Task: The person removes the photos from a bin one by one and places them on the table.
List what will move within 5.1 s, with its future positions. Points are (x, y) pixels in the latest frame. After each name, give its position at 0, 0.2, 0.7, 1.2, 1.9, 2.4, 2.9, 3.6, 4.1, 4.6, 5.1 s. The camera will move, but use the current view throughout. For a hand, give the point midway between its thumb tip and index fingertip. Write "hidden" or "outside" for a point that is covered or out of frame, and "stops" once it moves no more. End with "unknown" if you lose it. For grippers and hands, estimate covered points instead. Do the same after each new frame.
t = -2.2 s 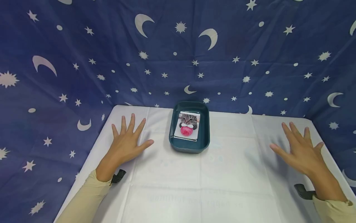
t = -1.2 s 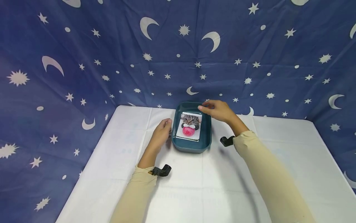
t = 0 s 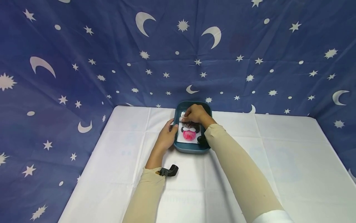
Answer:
photo of tabby cat with pink ball: (190, 130) (190, 132) (192, 136) (192, 136) (191, 133) (198, 122) (229, 119) (225, 127) stops
right hand: (183, 119) (183, 120) (183, 125) (185, 125) (188, 121) (198, 108) (228, 105) (223, 116) (222, 116) (216, 104) (188, 113)

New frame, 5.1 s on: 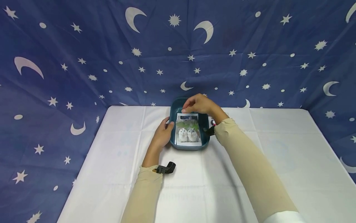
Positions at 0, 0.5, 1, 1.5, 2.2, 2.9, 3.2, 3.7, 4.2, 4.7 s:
photo of two hamsters: (188, 132) (189, 133) (188, 133) (189, 132) (187, 131) (196, 114) (226, 128) (226, 147) stops
right hand: (183, 110) (179, 121) (181, 123) (184, 121) (184, 121) (198, 101) (223, 113) (223, 135) (222, 136) (219, 123)

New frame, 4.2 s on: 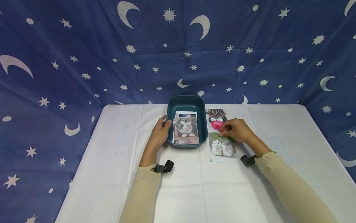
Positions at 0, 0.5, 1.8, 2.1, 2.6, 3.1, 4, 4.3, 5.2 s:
photo of gray and white cat: (186, 129) (186, 129) (185, 130) (186, 130) (186, 129) (187, 128) (254, 147) (252, 147) (251, 147)
right hand: (219, 134) (217, 121) (173, 120) (174, 121) (180, 119) (186, 117) (253, 131) (250, 132) (252, 127)

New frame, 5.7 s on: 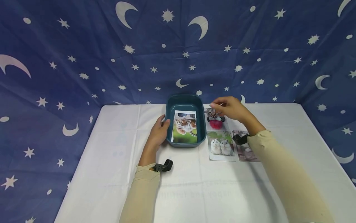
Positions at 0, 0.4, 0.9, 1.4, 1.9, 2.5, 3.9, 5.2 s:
photo of tiger cub: (185, 129) (185, 129) (185, 129) (185, 129) (184, 129) (185, 129) (186, 128) (240, 117)
right hand: (209, 106) (179, 109) (177, 120) (178, 122) (177, 121) (180, 120) (187, 117) (241, 105)

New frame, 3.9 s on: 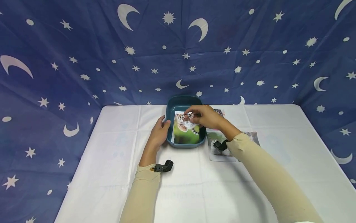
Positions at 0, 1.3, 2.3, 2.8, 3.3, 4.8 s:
photo of tiger cub: (186, 128) (240, 118) stops
photo of brown cat: hidden (186, 130) (186, 130) (186, 130) (186, 131) (210, 118)
right hand: (187, 117) (240, 106) (206, 97) (176, 112) (177, 121) (210, 105)

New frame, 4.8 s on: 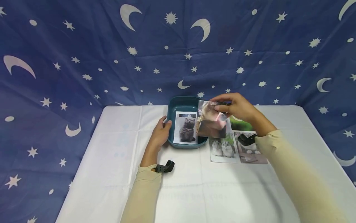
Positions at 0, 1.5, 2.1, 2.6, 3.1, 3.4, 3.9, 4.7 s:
photo of brown cat: (211, 119) (276, 146) stops
photo of dark gray cat: (186, 129) (186, 129) (186, 129) (186, 129) (186, 130) (185, 130) (185, 132) (204, 114)
right hand: (212, 105) (274, 131) (223, 106) (182, 105) (178, 116) (178, 118) (176, 122) (202, 102)

